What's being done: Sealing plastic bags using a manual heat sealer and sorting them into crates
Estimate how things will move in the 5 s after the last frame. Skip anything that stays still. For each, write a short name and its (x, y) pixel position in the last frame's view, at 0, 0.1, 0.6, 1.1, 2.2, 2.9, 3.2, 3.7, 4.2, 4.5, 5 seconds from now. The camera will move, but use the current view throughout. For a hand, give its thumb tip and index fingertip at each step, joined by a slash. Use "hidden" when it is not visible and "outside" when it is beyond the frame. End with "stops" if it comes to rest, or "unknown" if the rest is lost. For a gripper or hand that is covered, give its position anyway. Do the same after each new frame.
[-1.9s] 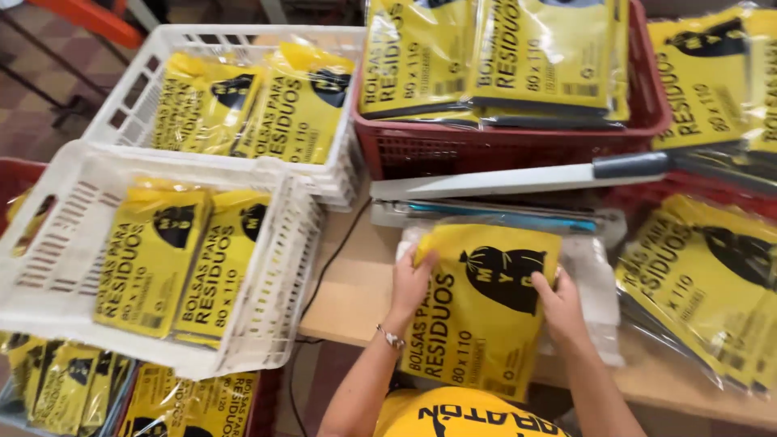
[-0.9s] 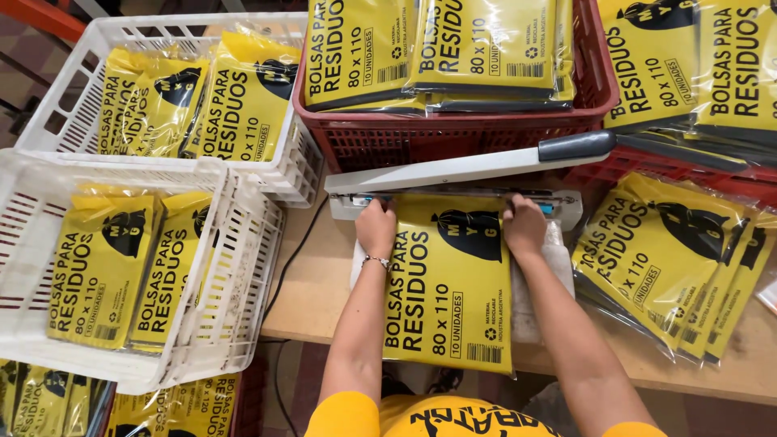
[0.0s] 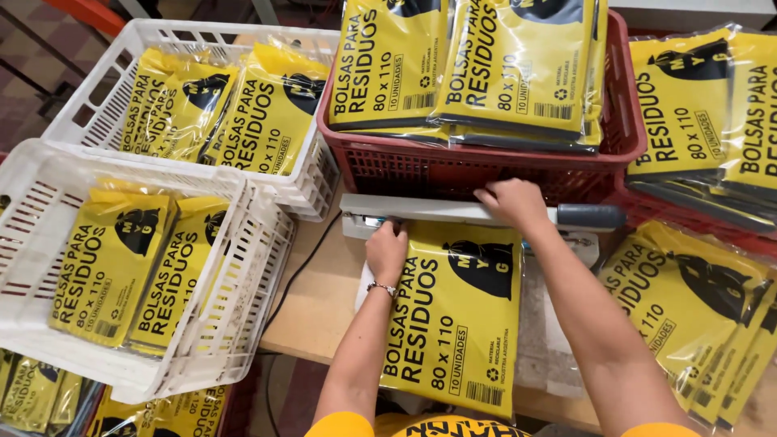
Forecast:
yellow pack of trash bags: (455, 316) (455, 317) (460, 304) (459, 297) (456, 318) (456, 317) (430, 307) (257, 96) (270, 114) stops
yellow pack of trash bags: (180, 277) (180, 277) (180, 277) (180, 277) (180, 277) (180, 277) (180, 277) (180, 277) (180, 277) (183, 274) (14, 228)
manual heat sealer with lever arm: (476, 212) (475, 217) (477, 224) (481, 221) (469, 220) (487, 200) stops
left hand: (405, 229)/(401, 233) (406, 227)/(402, 232) (409, 225)/(404, 231) (405, 224)/(403, 233) (422, 273)/(397, 255) (419, 281)/(409, 276) (363, 296)/(350, 291) (131, 296)/(133, 291) (191, 258)/(186, 254) (199, 248)/(189, 247) (95, 207)/(72, 205)
right hand: (476, 193)/(490, 199) (476, 196)/(488, 195) (479, 198)/(491, 208) (481, 199)/(491, 213) (478, 199)/(487, 204) (513, 274)/(519, 260) (458, 336)/(470, 325) (265, 83)/(281, 77) (280, 201)/(277, 186) (365, 279)/(359, 273) (352, 295)/(348, 287)

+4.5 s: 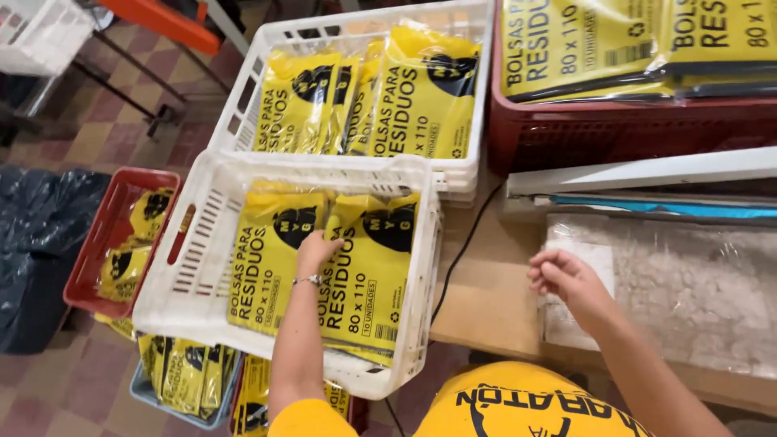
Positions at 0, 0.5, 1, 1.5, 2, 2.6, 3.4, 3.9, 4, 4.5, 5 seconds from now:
yellow pack of trash bags: (367, 269) (336, 227) (770, 290) (705, 313) (653, 301) (640, 294) (660, 294) (651, 298) (652, 299) (651, 304) (628, 299)
manual heat sealer with lever arm: (680, 168) (680, 168) (680, 168) (680, 168) (680, 168) (680, 168) (669, 183) (653, 193) (652, 196) (635, 203) (634, 201)
left hand: (348, 243)/(334, 243) (306, 208)/(290, 207) (584, 255)/(561, 229) (592, 245)/(574, 251) (556, 214)/(548, 217) (550, 212)/(543, 216) (759, 291)/(721, 237) (750, 289)/(720, 239) (750, 290)/(721, 238) (647, 277)/(631, 233) (593, 257)/(553, 249)
right hand: (546, 267)/(535, 261) (550, 284)/(539, 276) (673, 233)/(693, 198) (746, 258)/(729, 254) (702, 211)/(701, 209) (749, 173)/(752, 181) (682, 158)/(689, 158) (674, 163)/(674, 161) (672, 165)/(675, 164) (654, 184)/(668, 188) (657, 186)/(673, 188)

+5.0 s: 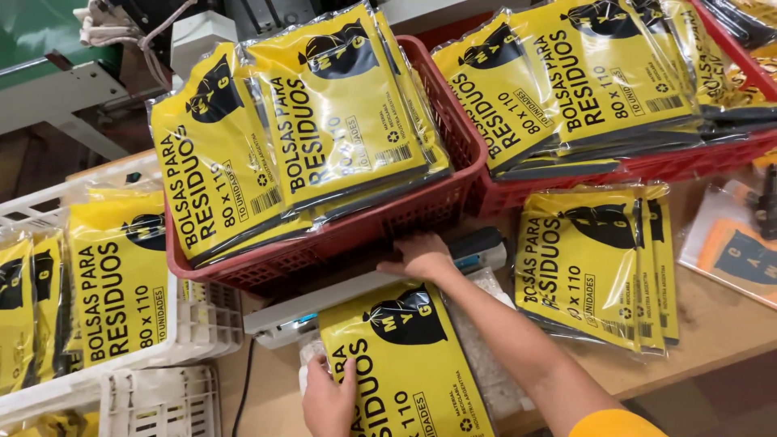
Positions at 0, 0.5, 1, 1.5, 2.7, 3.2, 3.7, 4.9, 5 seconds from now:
yellow pack of trash bags: (407, 370) (415, 379) (421, 359) (414, 365) (118, 252) (120, 274) stops
yellow pack of trash bags: outside outside outside outside outside outside outside (418, 379) (414, 377)
manual heat sealer with lever arm: (374, 282) (379, 282) (385, 270) (389, 261) stops
left hand: (351, 358)/(325, 358) (368, 362)/(344, 372) (377, 363)/(345, 364) (357, 392)/(351, 385) outside outside outside (337, 311)/(336, 316) (330, 319)/(332, 319)
right hand: (378, 267)/(401, 255) (382, 267)/(404, 253) (386, 258)/(404, 244) (424, 302)/(421, 285) (45, 244)/(46, 224) (210, 335)/(204, 323) outside/(245, 433) (440, 289)/(441, 283) (440, 283)/(441, 277)

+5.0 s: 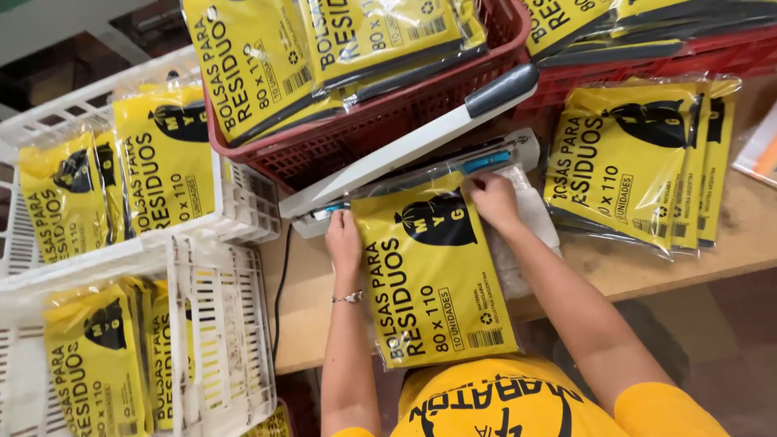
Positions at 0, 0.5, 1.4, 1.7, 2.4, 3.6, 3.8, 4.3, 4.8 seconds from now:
yellow pack of trash bags: (431, 269) (431, 258) (430, 256) (434, 266) (430, 266) (431, 261) (427, 258) (358, 278) (87, 164)
manual heat sealer with lever arm: (409, 146) (409, 146) (412, 147) (413, 170) (415, 180) (421, 153) (418, 143) stops
left hand: (354, 213)/(357, 215) (347, 213)/(345, 214) (347, 211)/(347, 216) (350, 213)/(350, 217) (383, 233)/(353, 233) (386, 234)/(358, 228) (385, 238)/(370, 233) (256, 329)/(254, 316) (89, 318)/(94, 331)
right hand: (462, 184)/(464, 180) (462, 170)/(463, 163) (393, 124)/(412, 122) (410, 146)/(431, 147) (405, 163)/(431, 154) (418, 154)/(419, 150) (452, 213)/(461, 193) (416, 272)/(419, 272) (135, 129)/(150, 114)

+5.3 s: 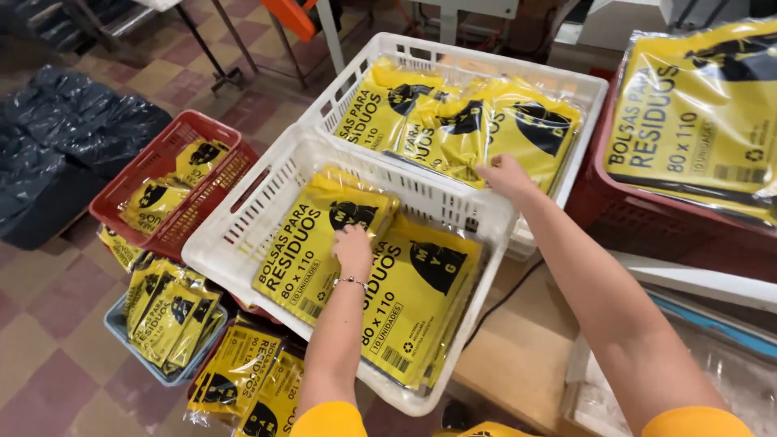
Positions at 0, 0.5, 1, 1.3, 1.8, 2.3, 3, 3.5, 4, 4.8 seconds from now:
yellow pack of trash bags: (467, 136) (450, 133) (431, 75) (411, 115) stops
yellow pack of trash bags: (322, 243) (323, 247) (326, 240) (376, 264) (378, 221) outside (718, 435) (712, 425) (702, 426) (728, 434)
manual heat sealer with lever arm: (728, 295) (728, 295) (728, 295) (728, 295) (728, 295) (728, 295) (728, 295) (728, 295) (728, 295) (707, 316)
left hand: (360, 245)/(354, 236) (355, 237)/(354, 238) (381, 224)/(376, 233) (351, 238)/(328, 226) (383, 212)/(374, 202) (681, 355)/(663, 301) (621, 307)/(613, 310) (609, 299)/(596, 300) (607, 300)/(597, 302) (633, 308)/(616, 313)
right hand: (470, 170)/(493, 166) (460, 152)/(483, 151) (440, 93)/(463, 91) (465, 132)/(463, 120) (579, 306)/(561, 288) (742, 338)/(734, 309) (767, 373)/(763, 371) (769, 364)/(768, 355) outside (746, 302)/(753, 317)

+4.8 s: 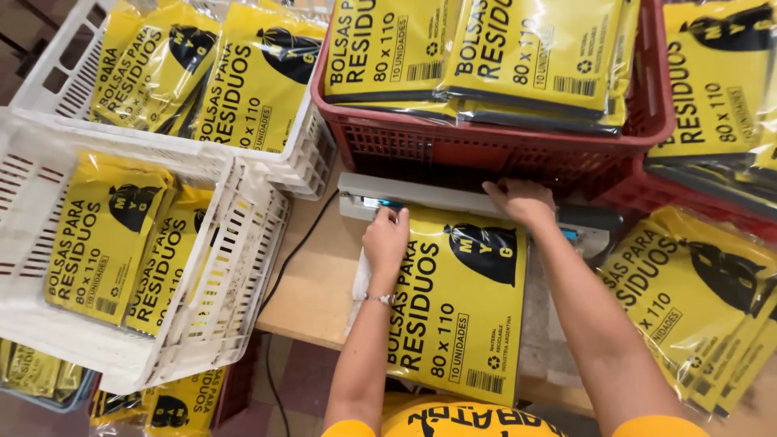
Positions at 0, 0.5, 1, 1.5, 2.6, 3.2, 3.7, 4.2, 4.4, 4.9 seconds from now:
yellow pack of trash bags: (459, 303) (459, 306) (458, 307) (458, 304) (420, 293) (380, 218) (240, 41) (239, 73) stops
yellow pack of trash bags: (109, 237) (109, 237) (109, 237) (109, 237) (109, 237) (109, 237) (109, 237) (106, 233) (201, 244) (192, 236)
manual heat sealer with lever arm: (476, 203) (480, 205) (482, 204) (482, 204) (478, 178) stops
left hand: (407, 215)/(401, 222) (425, 246)/(403, 243) (424, 248)/(405, 243) (436, 257)/(405, 239) (349, 281)/(339, 262) (30, 277)/(51, 289) (161, 235)/(146, 222) (169, 222)/(169, 225) (175, 215)/(159, 204) (168, 213)/(157, 203)
right hand: (481, 185)/(503, 194) (479, 187)/(502, 190) (479, 188)/(502, 190) (478, 185)/(501, 188) (439, 305)/(450, 295) (404, 220)/(411, 213) (293, 17)/outside (312, 214)/(305, 206) (318, 227)/(312, 220) (331, 251)/(325, 247)

